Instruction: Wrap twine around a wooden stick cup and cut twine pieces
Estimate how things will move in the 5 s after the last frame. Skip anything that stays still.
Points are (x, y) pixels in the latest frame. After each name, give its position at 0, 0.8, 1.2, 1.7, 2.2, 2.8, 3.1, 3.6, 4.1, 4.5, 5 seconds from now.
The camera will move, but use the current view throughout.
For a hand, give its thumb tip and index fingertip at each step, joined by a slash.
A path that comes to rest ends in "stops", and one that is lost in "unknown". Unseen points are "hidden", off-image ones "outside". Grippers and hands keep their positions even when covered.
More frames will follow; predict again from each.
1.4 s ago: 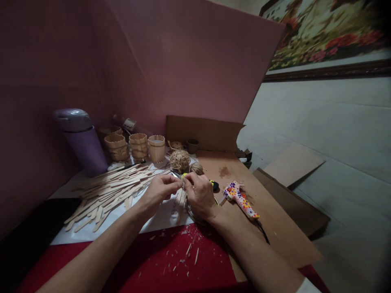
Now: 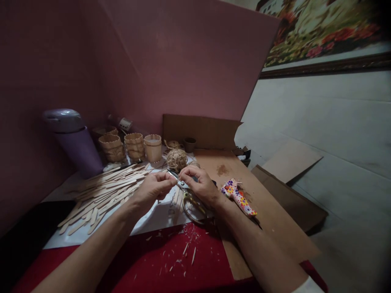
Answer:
right hand: (182, 174)/(181, 181) (179, 183)/(181, 188) (180, 181)/(181, 185) (177, 176)/(180, 179) (177, 177)/(176, 179) (175, 182)/(181, 188) (177, 179)/(183, 185) (174, 185)/(177, 185) (175, 186)/(177, 187) (176, 189)/(174, 187) (180, 181)/(179, 185)

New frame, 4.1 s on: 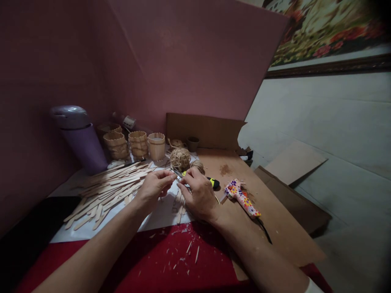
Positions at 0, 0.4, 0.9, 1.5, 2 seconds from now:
left hand: (179, 175)/(174, 180) (180, 179)/(177, 182) (184, 183)/(180, 185) (185, 180)/(178, 186) (181, 181)/(175, 185)
right hand: (179, 184)/(181, 186) (180, 187)/(178, 185) (183, 179)/(182, 183) (187, 178)/(185, 180) (209, 173)/(201, 170)

